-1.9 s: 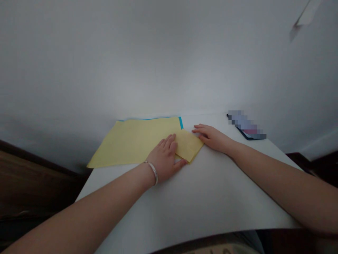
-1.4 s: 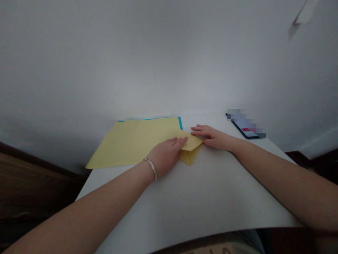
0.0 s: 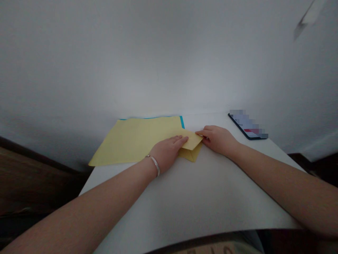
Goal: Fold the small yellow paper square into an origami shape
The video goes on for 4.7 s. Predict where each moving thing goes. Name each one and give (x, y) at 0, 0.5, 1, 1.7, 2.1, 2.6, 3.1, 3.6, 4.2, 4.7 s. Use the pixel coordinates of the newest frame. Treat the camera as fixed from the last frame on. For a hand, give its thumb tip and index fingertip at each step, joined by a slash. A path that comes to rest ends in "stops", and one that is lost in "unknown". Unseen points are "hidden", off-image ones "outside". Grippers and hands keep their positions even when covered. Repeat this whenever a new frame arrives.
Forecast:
small folded yellow paper: (191, 144) (190, 144) (190, 143) (190, 144) (189, 144) (189, 146) (188, 148) (193, 151) (193, 135) (188, 144)
left hand: (177, 147)/(186, 138) (181, 154)/(186, 142) (187, 161)/(192, 145) (192, 173)/(200, 154) (193, 173)/(197, 151) (190, 155)/(184, 138) (189, 158)/(180, 140) (186, 153)/(182, 134) (182, 140)/(171, 124) (176, 137)/(173, 122)

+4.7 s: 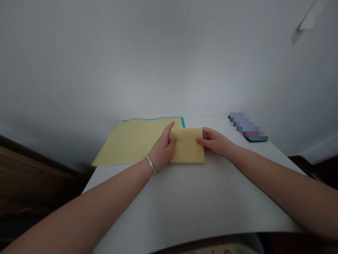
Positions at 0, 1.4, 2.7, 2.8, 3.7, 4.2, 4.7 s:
small folded yellow paper: (187, 145) (190, 132) (190, 148) (191, 150) (191, 154) (190, 154) (194, 152)
left hand: (176, 139)/(173, 123) (173, 132)/(175, 130) (181, 157)/(191, 149) (184, 156)/(191, 149) (179, 151)/(175, 156) (172, 152)/(171, 153) (177, 150)/(177, 152)
right hand: (196, 140)/(195, 137) (206, 132)/(206, 130) (198, 152)/(195, 151) (198, 150)/(196, 151) (203, 153)/(204, 151) (205, 151)/(207, 152) (196, 151)/(198, 150)

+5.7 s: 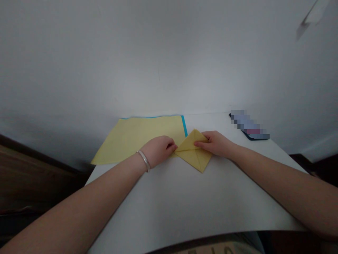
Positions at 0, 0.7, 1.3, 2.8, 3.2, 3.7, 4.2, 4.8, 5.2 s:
left hand: (175, 146)/(172, 152) (176, 152)/(172, 156) (176, 150)/(172, 154) (173, 148)/(173, 152) (180, 146)/(177, 146) (185, 151)/(191, 143) (188, 157)/(194, 142) stops
right hand: (195, 144)/(194, 145) (194, 148)/(197, 150) (194, 149)/(194, 151) (195, 148)/(199, 146) (194, 145)/(197, 142) (197, 143)/(196, 136) (197, 142)/(199, 138) (197, 138)/(194, 135) (197, 140)/(196, 138)

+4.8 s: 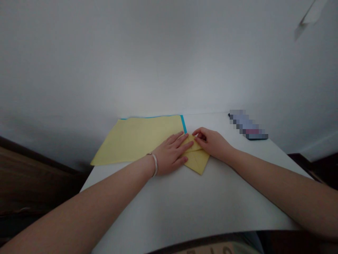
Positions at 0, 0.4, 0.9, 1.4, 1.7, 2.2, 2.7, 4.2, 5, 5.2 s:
left hand: (187, 159)/(192, 142) (189, 161)/(194, 143) (189, 163)/(197, 150) unknown
right hand: (196, 139)/(193, 136) (196, 141)/(195, 138) (198, 143)/(200, 142) (200, 148)/(199, 143) (200, 151)/(201, 144) (204, 151)/(207, 147) (209, 150)/(209, 150) (200, 153)/(205, 148) (196, 153)/(205, 147) (196, 153)/(205, 147)

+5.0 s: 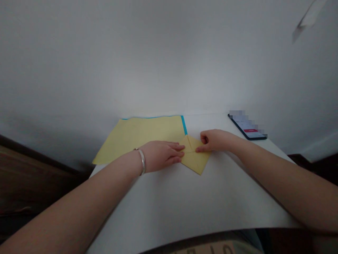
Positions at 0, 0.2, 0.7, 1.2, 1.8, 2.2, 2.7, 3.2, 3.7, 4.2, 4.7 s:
small folded yellow paper: (193, 154) (192, 154) (192, 155) (191, 153) (189, 149) (189, 144) (185, 135) (191, 135) (185, 140) (187, 151) (190, 147)
left hand: (180, 159)/(184, 158) (178, 158)/(177, 162) (174, 159)/(171, 162) (179, 151)/(178, 145) (181, 147)/(177, 140) (180, 139)/(176, 127) (176, 129)/(173, 126) (177, 127)/(180, 128) (173, 134)/(176, 126) (180, 137)/(176, 118) (183, 163)/(186, 142)
right hand: (197, 151)/(205, 145) (197, 151)/(205, 145) (203, 151)/(208, 147) (202, 150)/(206, 147) (196, 142)/(200, 143) (196, 137)/(197, 126) (194, 137)/(191, 132) (199, 139)/(200, 139) (193, 149)/(189, 135) (195, 138)/(193, 135) (198, 136)/(199, 136)

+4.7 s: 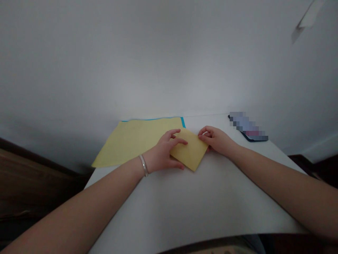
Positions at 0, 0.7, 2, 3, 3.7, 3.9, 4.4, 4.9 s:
left hand: (183, 166)/(186, 144) (186, 164)/(185, 162) (182, 147)/(178, 150) (183, 148)/(176, 151) (174, 153)/(170, 155) stops
right hand: (198, 138)/(199, 138) (199, 142)/(198, 142) (195, 146)/(201, 149) (194, 152)/(197, 153) (191, 150)/(196, 150) stops

